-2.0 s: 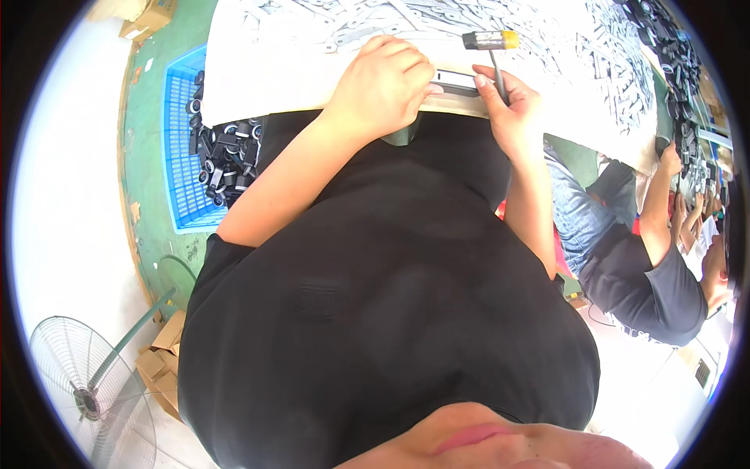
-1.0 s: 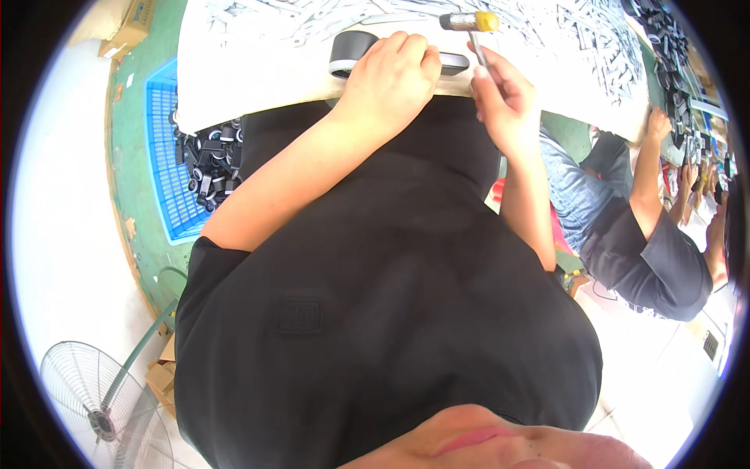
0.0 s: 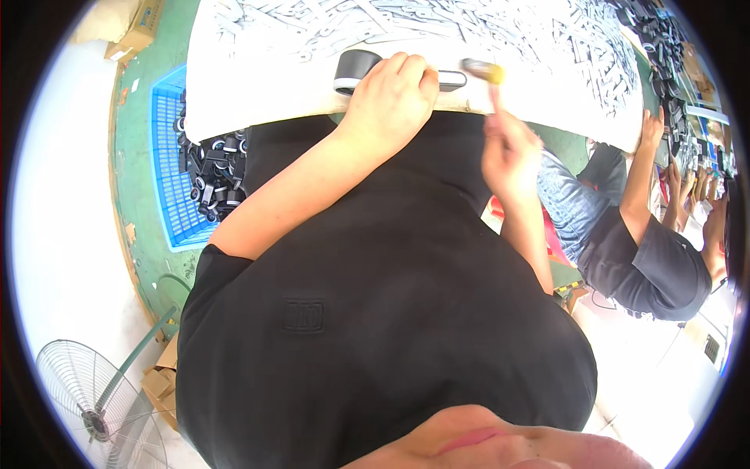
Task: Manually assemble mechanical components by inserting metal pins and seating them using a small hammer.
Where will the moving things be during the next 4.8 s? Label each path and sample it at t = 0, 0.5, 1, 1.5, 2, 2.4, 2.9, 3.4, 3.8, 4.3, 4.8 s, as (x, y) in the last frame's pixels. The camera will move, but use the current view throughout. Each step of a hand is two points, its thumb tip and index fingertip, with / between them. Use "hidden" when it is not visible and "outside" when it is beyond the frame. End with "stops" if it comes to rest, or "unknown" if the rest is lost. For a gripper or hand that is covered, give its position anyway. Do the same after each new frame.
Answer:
small hammer with yellow and black head: (490, 86) (491, 95) (469, 95) (482, 66) (510, 64) (501, 68) (448, 65) (399, 78) (411, 74) (536, 62) (542, 65)
black handheld fan body: (396, 76) (433, 81) (430, 88) (424, 76) (427, 74) (430, 72) (428, 71) (429, 73) (424, 73) (448, 24) outside
gray cover strip: (446, 77) (430, 115) (415, 81) (414, 72) (415, 71) (408, 71) (401, 71) (409, 72) (394, 77) (438, 43) hidden
left hand: (421, 89)/(429, 76) (419, 121)/(449, 113) (392, 98)/(392, 80) (399, 88)/(409, 73) (400, 87)/(409, 73) (412, 86)/(400, 38) (413, 82)/(400, 40) (413, 91)/(387, 35) (403, 89)/(373, 32) (418, 25)/(422, 40) outside
right hand: (492, 116)/(494, 84) (487, 126)/(493, 96) (464, 130)/(469, 98) (486, 104)/(487, 64) (499, 105)/(503, 67) (492, 105)/(495, 66) (468, 103)/(455, 66) (441, 110)/(413, 80) (434, 106)/(417, 69) (518, 87)/(538, 60) (526, 88)/(541, 62)

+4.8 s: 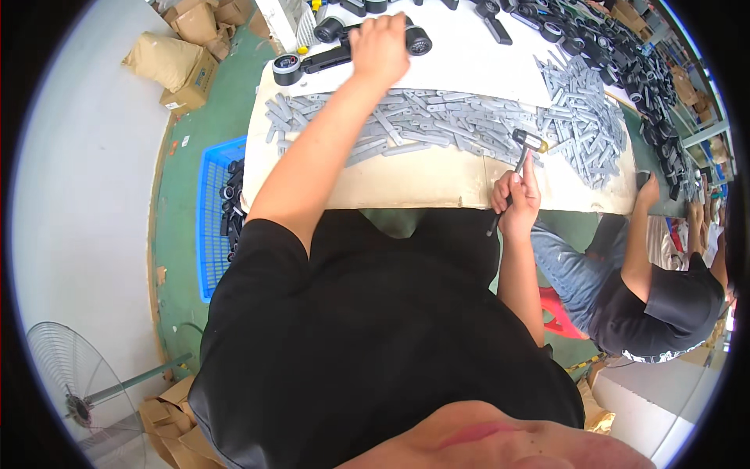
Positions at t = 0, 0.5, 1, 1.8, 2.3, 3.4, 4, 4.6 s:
small hammer with yellow and black head: (526, 151) (528, 158) (507, 149) (509, 150) (511, 150) (510, 148) (519, 154) (514, 149)
black handheld fan body: (381, 33) (383, 69) (392, 171) (395, 178) (405, 172) stops
left hand: (397, 43)/(403, 16) (394, 65)/(380, 37) (432, 190)/(426, 155) (432, 187)/(430, 175) (444, 174)/(445, 156) (292, 109)/(291, 99) (317, 104)/(318, 99) (312, 102)/(315, 98)
right hand: (513, 175)/(526, 148) (502, 173)/(507, 149) (488, 171)/(484, 155) (489, 172)/(485, 158) stops

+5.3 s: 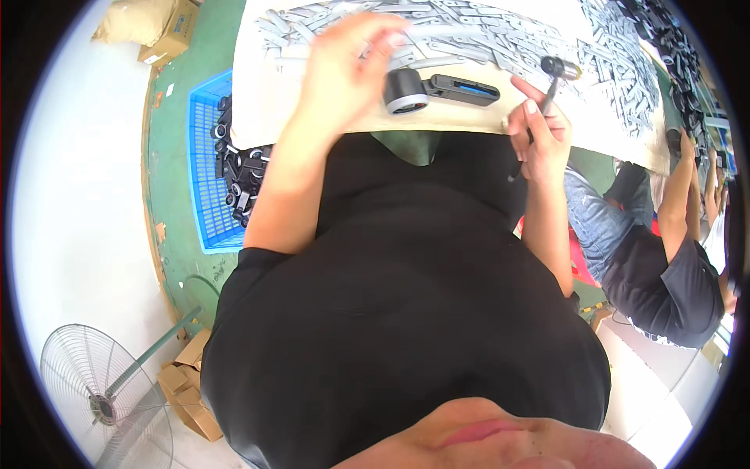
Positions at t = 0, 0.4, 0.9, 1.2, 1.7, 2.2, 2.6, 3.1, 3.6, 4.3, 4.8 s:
small hammer with yellow and black head: (555, 80) (538, 59) (521, 58) (510, 57) (496, 62) (504, 66) (513, 97) (556, 95) (532, 102) (483, 102) (553, 109)
black handheld fan body: (439, 90) (451, 93) (441, 90) (443, 89) (433, 89) (434, 90) (436, 93) (436, 92) (455, 94) (448, 97) (458, 100)
gray cover strip: (412, 32) (473, 82) (462, 84) (464, 83) (476, 86) (485, 88) (485, 89) (490, 92) (445, 97) (435, 98) (444, 105)
left hand: (396, 39)/(404, 29) (451, 81)/(458, 66) (446, 94)/(437, 75) (448, 92)/(437, 80) (459, 99)/(453, 90) (459, 94)/(469, 91) (453, 95)/(466, 91) (464, 96)/(471, 87) (419, 115)/(429, 109) (428, 109)/(429, 101) (433, 116)/(434, 106)
right hand: (526, 99)/(514, 81) (507, 81)/(501, 77) (494, 85)/(490, 86) (490, 79)/(488, 78) (484, 85)/(485, 89) (496, 93)/(494, 82) (522, 140)/(520, 102) (543, 130)/(555, 97) (526, 134)/(534, 104) (497, 145)/(486, 109) (533, 147)/(546, 111)

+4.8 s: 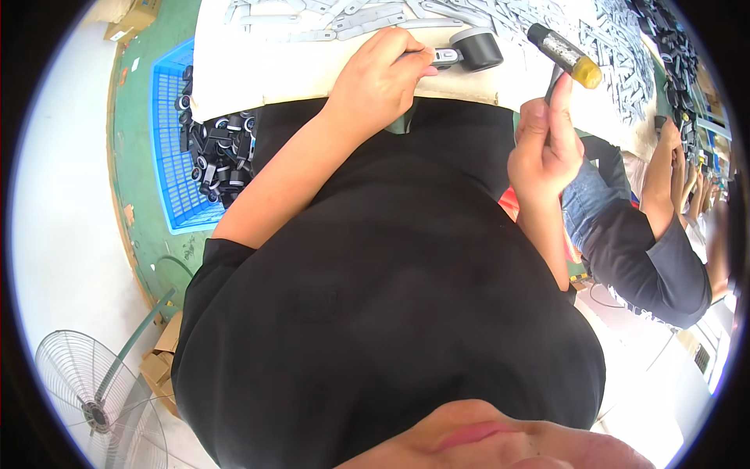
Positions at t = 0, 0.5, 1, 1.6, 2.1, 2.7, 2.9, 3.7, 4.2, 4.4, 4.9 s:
small hammer with yellow and black head: (559, 68) (489, 56) (547, 69) (537, 52) (534, 42) (507, 53) (481, 64) (516, 70) (559, 47) (528, 32) (570, 31)
black handheld fan body: (449, 55) (447, 56) (451, 56) (448, 52) (446, 52) (429, 53) (418, 58) (407, 46) (415, 60) (424, 61) (425, 60)
gray cover strip: (437, 56) (438, 57) (442, 56) (439, 53) (435, 51) (405, 54) (402, 58) (406, 36) hidden hidden hidden
left hand: (423, 68)/(427, 57) (426, 69)/(428, 59) (430, 69)/(431, 59) (431, 66)/(428, 55) (428, 65)/(425, 55) (409, 57)/(396, 35) (402, 74)/(378, 26) (388, 59)/(367, 11) (449, 80)/(455, 62) (431, 76)/(430, 57) (450, 73)/(455, 51)
right hand: (535, 104)/(553, 69) (499, 101)/(496, 59) (533, 109)/(542, 71) (512, 97)/(517, 54) (526, 87)/(531, 48) (506, 97)/(508, 57) (477, 102)/(476, 66) (491, 108)/(496, 76) (550, 69)/(550, 60) (519, 51)/(527, 44) (566, 56)/(569, 59)

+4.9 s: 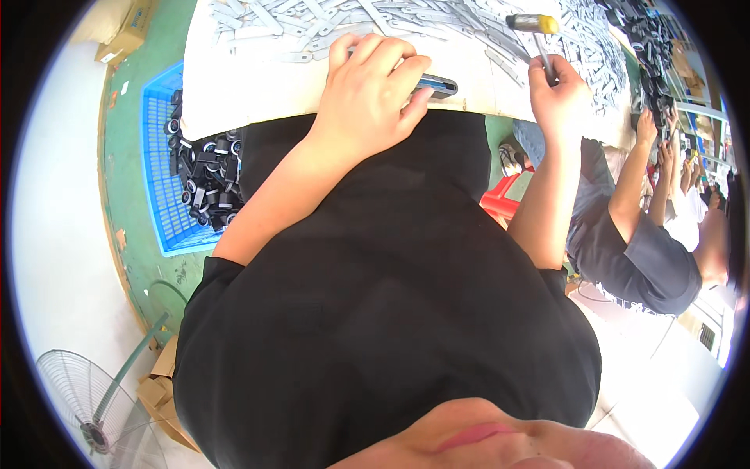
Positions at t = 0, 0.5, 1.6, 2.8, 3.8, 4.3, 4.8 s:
small hammer with yellow and black head: (537, 38) (538, 65) (471, 41) (531, 89) (520, 73) (497, 78) (478, 59)
black handheld fan body: (398, 79) (389, 82) (402, 78) (392, 75) (395, 83) (431, 73) (425, 73)
gray cover strip: hidden (448, 58) (423, 73) (446, 72) (452, 93) (411, 68) (401, 71)
left hand: (421, 89)/(425, 68) (428, 78)/(422, 73) (411, 89)/(395, 75) (422, 85)/(421, 79) (430, 94)/(440, 80) (393, 83)/(402, 68) (400, 86)/(376, 34)
right hand: (534, 62)/(537, 64) (478, 92)/(478, 64) (449, 69)/(447, 65) (519, 117)/(524, 91) (517, 112)/(522, 80) (497, 113)/(500, 81) (473, 103)/(473, 66)

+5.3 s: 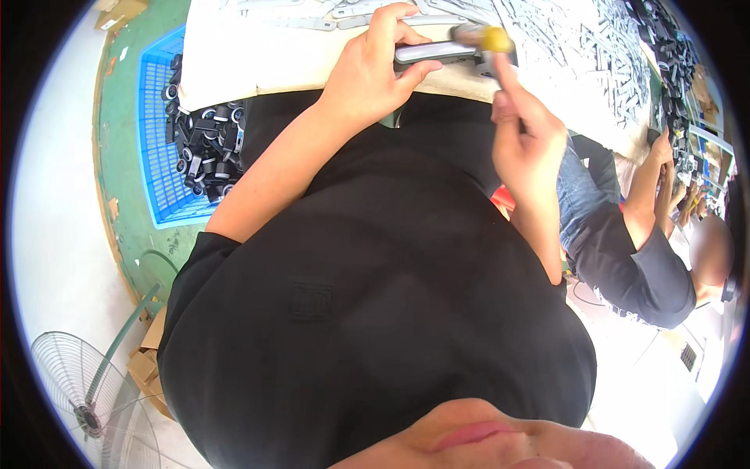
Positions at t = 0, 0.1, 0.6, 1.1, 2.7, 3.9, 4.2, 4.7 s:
small hammer with yellow and black head: (486, 49) (558, 62) (503, 50) (604, 61) (454, 55) (558, 48) stops
gray cover strip: (431, 50) (438, 49) (449, 49) (451, 47) (421, 58) hidden hidden hidden
left hand: (436, 63)/(420, 20) (437, 63)/(432, 29) (438, 66)/(434, 52) (439, 64)/(434, 51) (439, 76)/(394, 8) outside outside outside
right hand: (503, 94)/(494, 57) (536, 103)/(554, 66) (510, 92)/(505, 57) (575, 97)/(595, 70) (470, 101)/(457, 61) (542, 72)/(555, 45) unknown

